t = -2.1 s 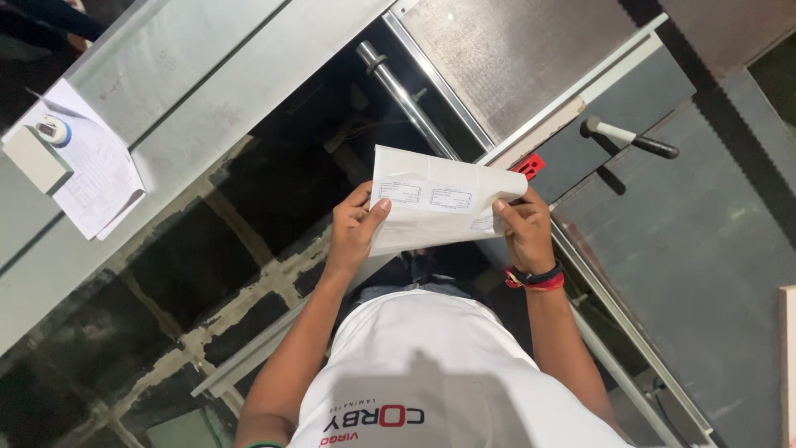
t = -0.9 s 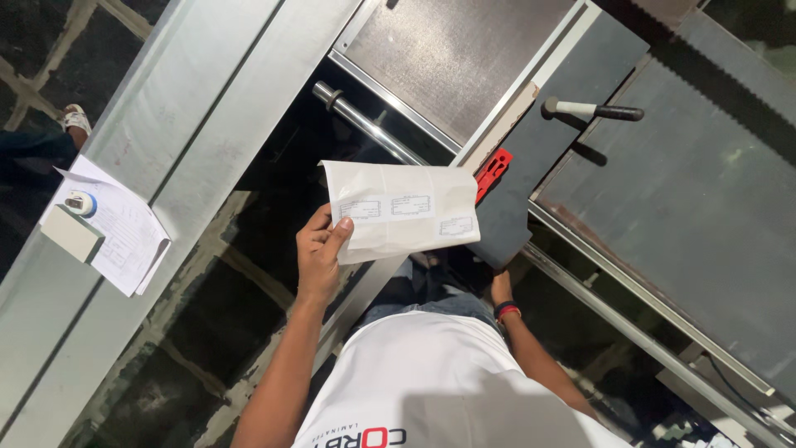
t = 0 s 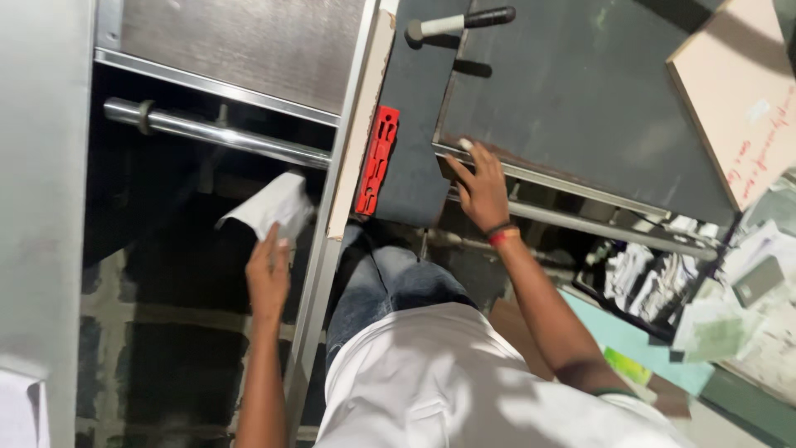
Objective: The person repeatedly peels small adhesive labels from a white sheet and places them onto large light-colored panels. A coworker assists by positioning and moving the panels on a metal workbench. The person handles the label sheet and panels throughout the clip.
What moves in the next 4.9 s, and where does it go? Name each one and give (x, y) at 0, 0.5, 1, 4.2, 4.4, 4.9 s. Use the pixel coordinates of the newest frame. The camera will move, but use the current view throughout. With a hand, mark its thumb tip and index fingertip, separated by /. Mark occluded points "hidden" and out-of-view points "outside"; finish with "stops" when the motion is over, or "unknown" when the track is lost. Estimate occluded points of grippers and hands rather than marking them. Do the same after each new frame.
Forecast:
white label sheet: (271, 209) (307, 211) (305, 225) (319, 241) (339, 246) (340, 264)
sliding saw fence with red block and lever: (377, 162) (368, 157) (361, 159) (457, 212) (451, 214) (433, 179)
small white chalk-like piece: (465, 144) (537, 151) hidden hidden hidden hidden
left hand: (283, 241)/(276, 224) (340, 235)/(325, 220) (350, 250)/(326, 231) (302, 280)/(297, 268) (337, 278)/(326, 264) (390, 301)/(353, 276)
right hand: (455, 181)/(446, 152) (518, 194)/(521, 171) (490, 35)/(498, 45) (571, 80)/(570, 85) (567, 81)/(567, 91) (561, 84)/(561, 95)

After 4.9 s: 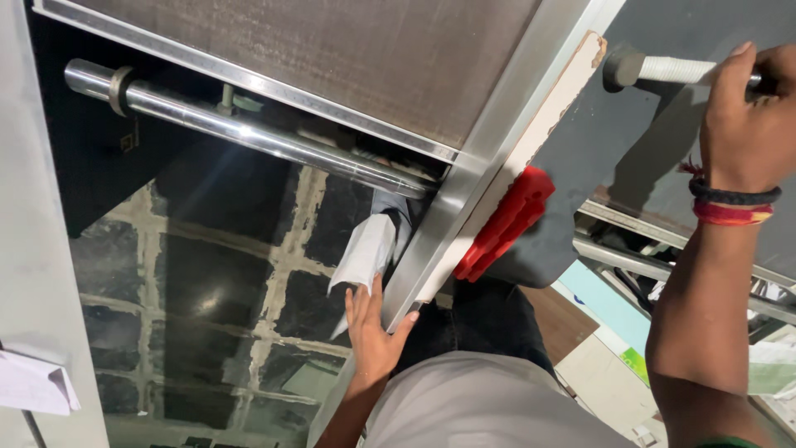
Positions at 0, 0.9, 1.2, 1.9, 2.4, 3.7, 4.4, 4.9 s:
white label sheet: (364, 259) (369, 257) (368, 260) (366, 254) (371, 256) (374, 251) (376, 214) (376, 235)
sliding saw fence with red block and lever: (504, 224) (500, 230) (503, 228) (500, 229) (500, 224) (497, 213) (492, 193) (498, 200)
left hand: (415, 314)/(377, 274) (414, 307)/(382, 272) (419, 311)/(383, 277) (409, 308)/(383, 274) (414, 308)/(384, 275) (416, 292)/(387, 265) (420, 247)/(411, 232) (410, 280)/(391, 249)
right hand: (745, 73)/(736, 90) (783, 97)/(763, 120) (772, 71)/(755, 95) (783, 93)/(764, 118) (760, 80)/(753, 97) (720, 62)/(723, 76) (703, 101)/(713, 89) (514, 238)/(493, 237)

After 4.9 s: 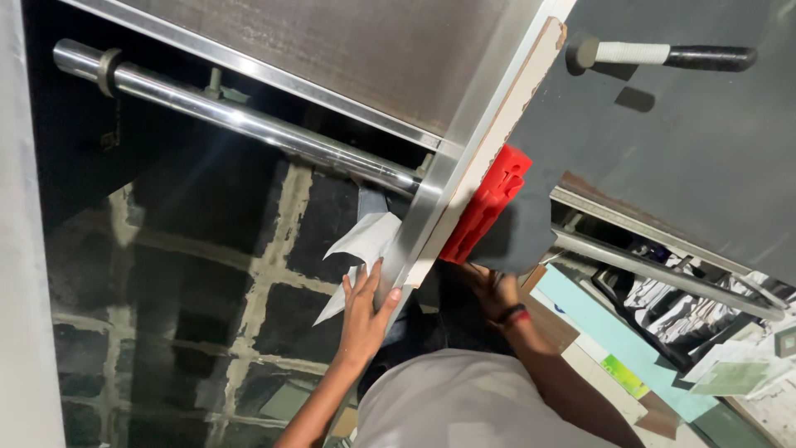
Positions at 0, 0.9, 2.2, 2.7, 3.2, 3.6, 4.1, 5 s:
white label sheet: (364, 246) (434, 270) hidden (349, 231) (304, 244) (275, 279) (231, 367) outside
left hand: (399, 290)/(379, 261) (381, 275)/(394, 270) unknown
right hand: (499, 251)/(479, 249) (499, 186)/(480, 184) unknown

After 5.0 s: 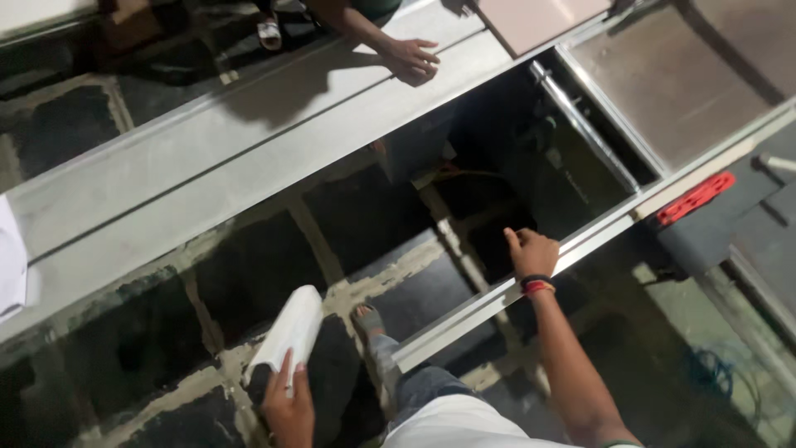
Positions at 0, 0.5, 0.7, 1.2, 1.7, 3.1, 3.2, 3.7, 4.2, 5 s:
white label sheet: (287, 336) (282, 306) (304, 273) (361, 216) (432, 167) (494, 145) (497, 144) (501, 144) (514, 111) (476, 79)
small white chalk-like piece: hidden hidden (521, 266) hidden hidden hidden hidden (553, 173) (551, 176) hidden
left hand: (299, 366)/(288, 353) (280, 330)/(283, 310) (291, 301)/(296, 285) (342, 232)/(352, 221) (418, 174)/(426, 170) (493, 158)/(483, 158) (497, 157)/(488, 156) (503, 161)/(493, 159) (521, 104)/(509, 116) (443, 48)/(454, 55)
right hand: (505, 227)/(515, 237) (512, 256)/(521, 263) (509, 260)/(518, 264) (507, 264)/(516, 267) (509, 274)/(515, 280) (584, 192)/(625, 214) (589, 191)/(631, 217) (570, 158)/(566, 164) (564, 164)/(556, 168) (540, 72)/(518, 84)

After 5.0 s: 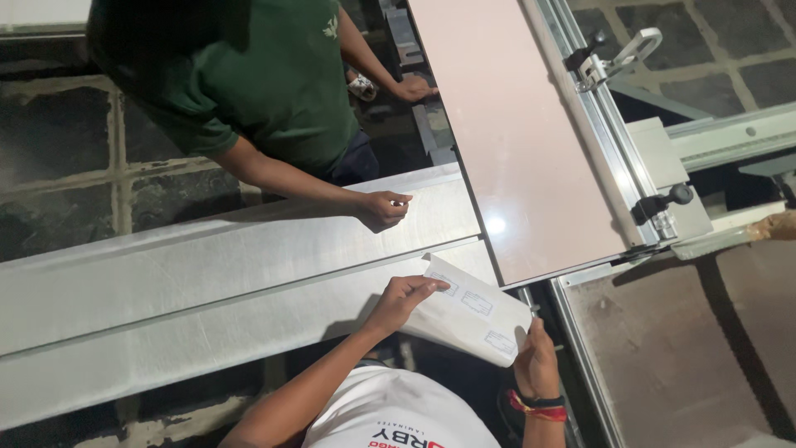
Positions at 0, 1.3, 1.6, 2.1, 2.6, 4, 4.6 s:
white label sheet: (466, 311) (427, 292) (417, 296) (416, 292) (426, 297) (456, 324) (452, 320)
left hand: (435, 286)/(447, 288) (326, 389)/(327, 402) (333, 344)/(332, 354) (338, 263)/(366, 266) (365, 272)/(383, 273) (427, 315)/(429, 310) (408, 322)/(415, 312)
right hand: (540, 321)/(515, 313) (469, 282)/(466, 276) (458, 289)/(456, 284) (476, 303)/(473, 290) (484, 309)/(481, 296) (510, 329)/(507, 316) (503, 334)/(502, 320)

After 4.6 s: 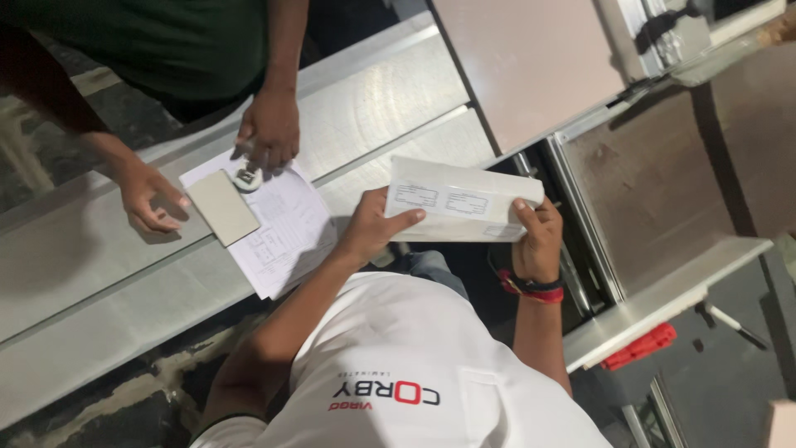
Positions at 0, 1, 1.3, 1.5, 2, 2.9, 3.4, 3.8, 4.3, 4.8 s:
white label sheet: (463, 202) (442, 200) (448, 210) (450, 198) (449, 194) (459, 206) (447, 219) (483, 242) (536, 264) (566, 279)
left hand: (419, 215)/(422, 202) (403, 198)/(407, 186) (411, 198)/(413, 185) (413, 196)/(416, 183) (412, 194)/(414, 180) (418, 211)/(424, 193) (420, 218)/(422, 208) (464, 233)/(464, 224) (521, 260)/(521, 253) (549, 280)/(548, 276)
right hand: (518, 204)/(513, 190) (522, 224)/(509, 201) (512, 224)/(506, 202) (513, 222)/(507, 199) (511, 224)/(505, 198) (516, 228)/(512, 206) (505, 244)/(495, 238) (527, 271)/(515, 266) (569, 291)/(576, 284) (559, 281)/(582, 264)

